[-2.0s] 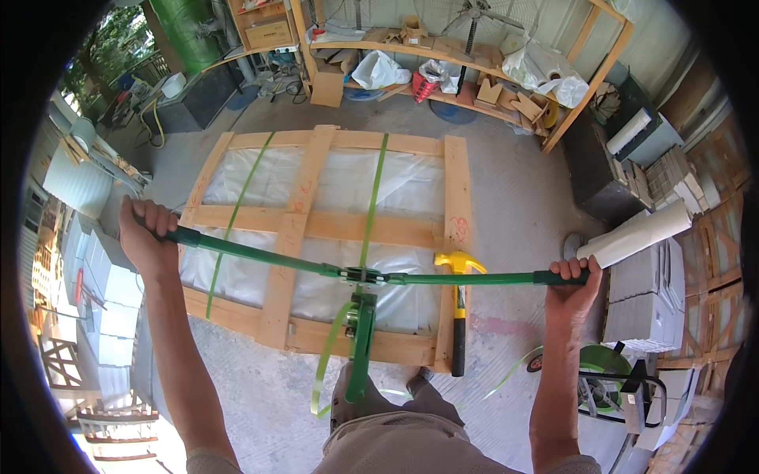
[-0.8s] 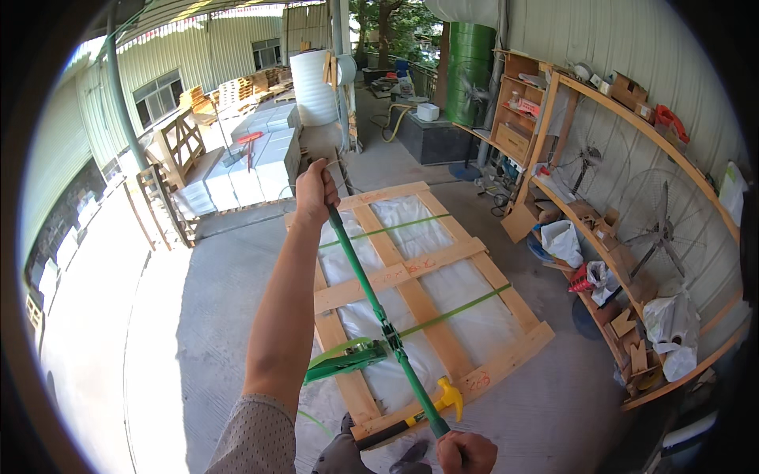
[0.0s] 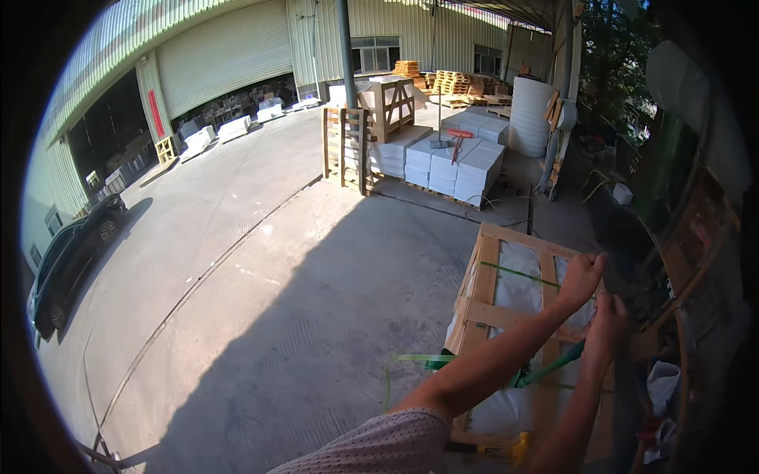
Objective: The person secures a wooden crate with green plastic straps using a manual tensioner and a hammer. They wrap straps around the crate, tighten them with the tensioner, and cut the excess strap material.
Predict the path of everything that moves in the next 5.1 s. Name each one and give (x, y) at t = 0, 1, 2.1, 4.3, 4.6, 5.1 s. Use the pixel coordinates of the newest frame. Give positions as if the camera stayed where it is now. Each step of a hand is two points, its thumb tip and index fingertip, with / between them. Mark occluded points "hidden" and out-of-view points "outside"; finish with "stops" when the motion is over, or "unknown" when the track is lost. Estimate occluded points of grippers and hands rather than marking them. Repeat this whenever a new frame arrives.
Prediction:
green long-handled strap crimper: (540, 372) (518, 379) (507, 378) (580, 384) stops
left hand: (604, 253)/(594, 275) (591, 223)/(589, 236) (481, 212)/(484, 222) (428, 436)/(422, 444) (395, 415)/(390, 414) (410, 368)/(408, 352)
right hand: (606, 291)/(596, 309) outside outside (558, 417)/(561, 416) (478, 416)/(472, 418) (470, 377)/(456, 384)

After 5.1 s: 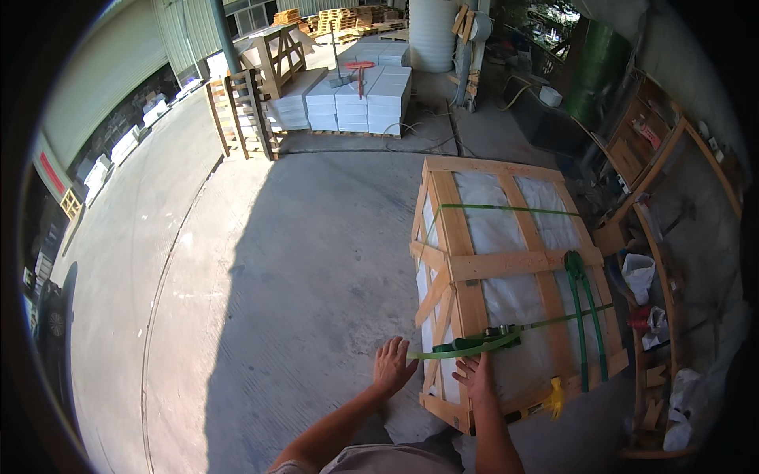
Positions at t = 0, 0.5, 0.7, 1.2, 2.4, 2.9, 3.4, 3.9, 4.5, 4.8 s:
green strap tensioner: (484, 341) (479, 343) (479, 342) (493, 346) (490, 345) (488, 344) (483, 341) (508, 359) (508, 312) (498, 281)
loose green plastic strap: (439, 354) (410, 338) (414, 340) (433, 330) (448, 299) (484, 315) (509, 320) stops
left hand: (415, 360)/(406, 345) (410, 344)/(400, 339) (408, 346)/(399, 340) (411, 341)/(413, 333) (391, 327)/(383, 330) (453, 344)/(435, 361) (459, 343)/(437, 351) (487, 376)/(473, 402) (477, 319)/(463, 323) (462, 280)/(459, 280)
right hand: (484, 346)/(468, 353) (485, 332)/(468, 342) (467, 343)/(470, 341) (464, 357)/(460, 359) (459, 354)/(448, 368) (452, 352)/(448, 362) (439, 343)/(440, 350) (481, 374)/(475, 388) (468, 324)/(464, 324) (462, 304)/(452, 309)

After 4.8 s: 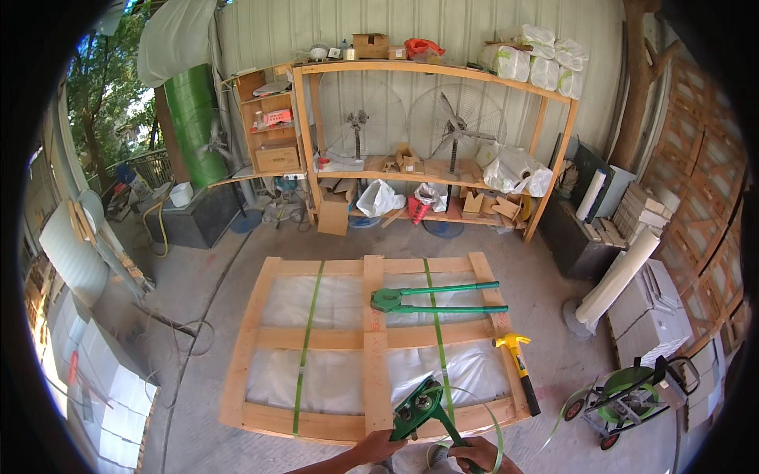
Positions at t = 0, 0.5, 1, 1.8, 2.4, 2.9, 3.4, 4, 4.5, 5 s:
green strap tensioner: (420, 410) (404, 419) (398, 399) (337, 385) (329, 385) stops
loose green plastic strap: (498, 438) (500, 421) (402, 453) (451, 438) (417, 466) outside outside outside outside outside
left hand: (407, 440)/(402, 440) (378, 443)/(371, 440) (395, 435)/(392, 442) (347, 417)/(340, 420) (406, 427)/(414, 433) (454, 468)/outside outside outside (336, 447)/(347, 447) outside
right hand: (450, 451)/(451, 457) (491, 400)/(472, 419) outside (456, 432)/(447, 442) (424, 461)/(430, 458) (452, 466)/(448, 457) (509, 468)/outside outside outside outside

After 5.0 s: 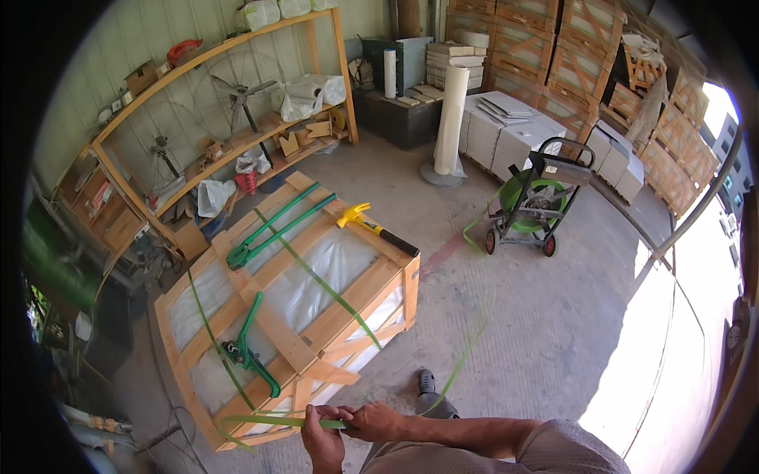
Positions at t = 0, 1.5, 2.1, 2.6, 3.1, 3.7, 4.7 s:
loose green plastic strap: (332, 424) (361, 434) outside (187, 473) outside outside outside
left hand: (300, 410)/(320, 410) (346, 441)/(348, 452) outside unknown
right hand: (351, 431)/(355, 423) (369, 424)/(370, 417) (367, 405)/(367, 401) (360, 439)/(376, 434) (277, 468)/(278, 460) (397, 385)/(412, 385) outside

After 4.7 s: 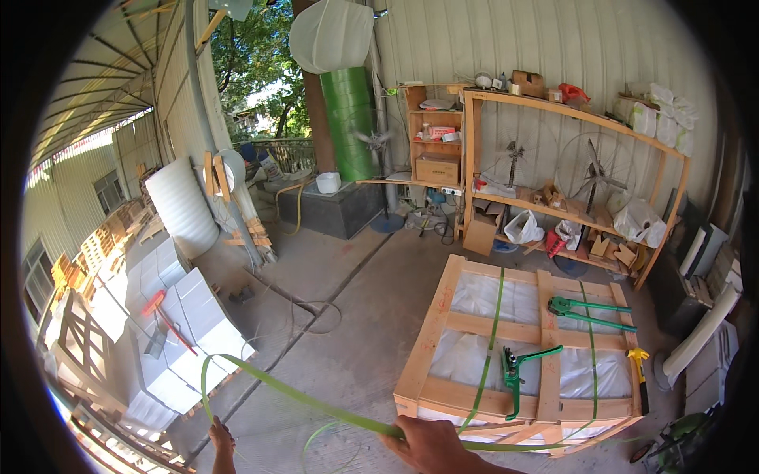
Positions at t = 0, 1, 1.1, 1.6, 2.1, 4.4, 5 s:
loose green plastic strap: (308, 401) (583, 395) (606, 362) (631, 258) (640, 333) (453, 255) (381, 370)
left hand: (217, 414)/(226, 429) (372, 359)/(358, 365) (417, 345)/(405, 353) (546, 286)/(537, 293) (548, 333)/(538, 339) (401, 272)/(399, 277) (386, 324)/(381, 331)

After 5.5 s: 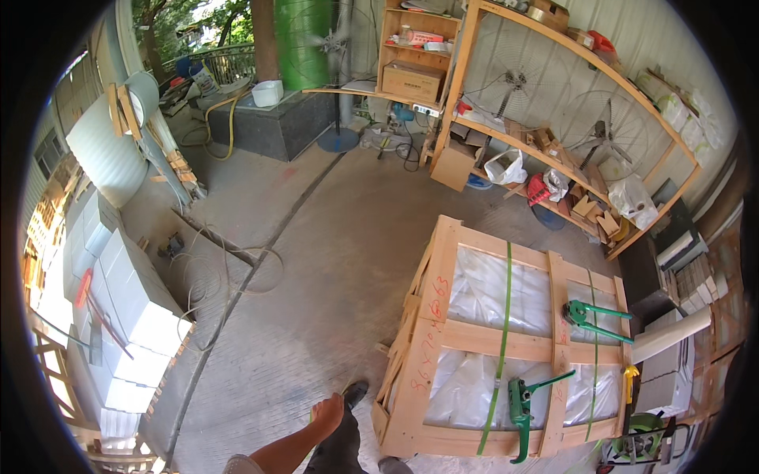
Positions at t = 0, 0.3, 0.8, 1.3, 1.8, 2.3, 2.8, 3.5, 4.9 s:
loose green plastic strap: (344, 393) outside outside outside outside outside outside (577, 465) (610, 394)
left hand: (343, 398)/(337, 402) (343, 456)/(338, 457) (341, 464)/(334, 466) outside outside (508, 470)/outside (509, 468)/outside outside outside
right hand: outside outside outside outside outside outside outside outside (640, 421)/(636, 425)

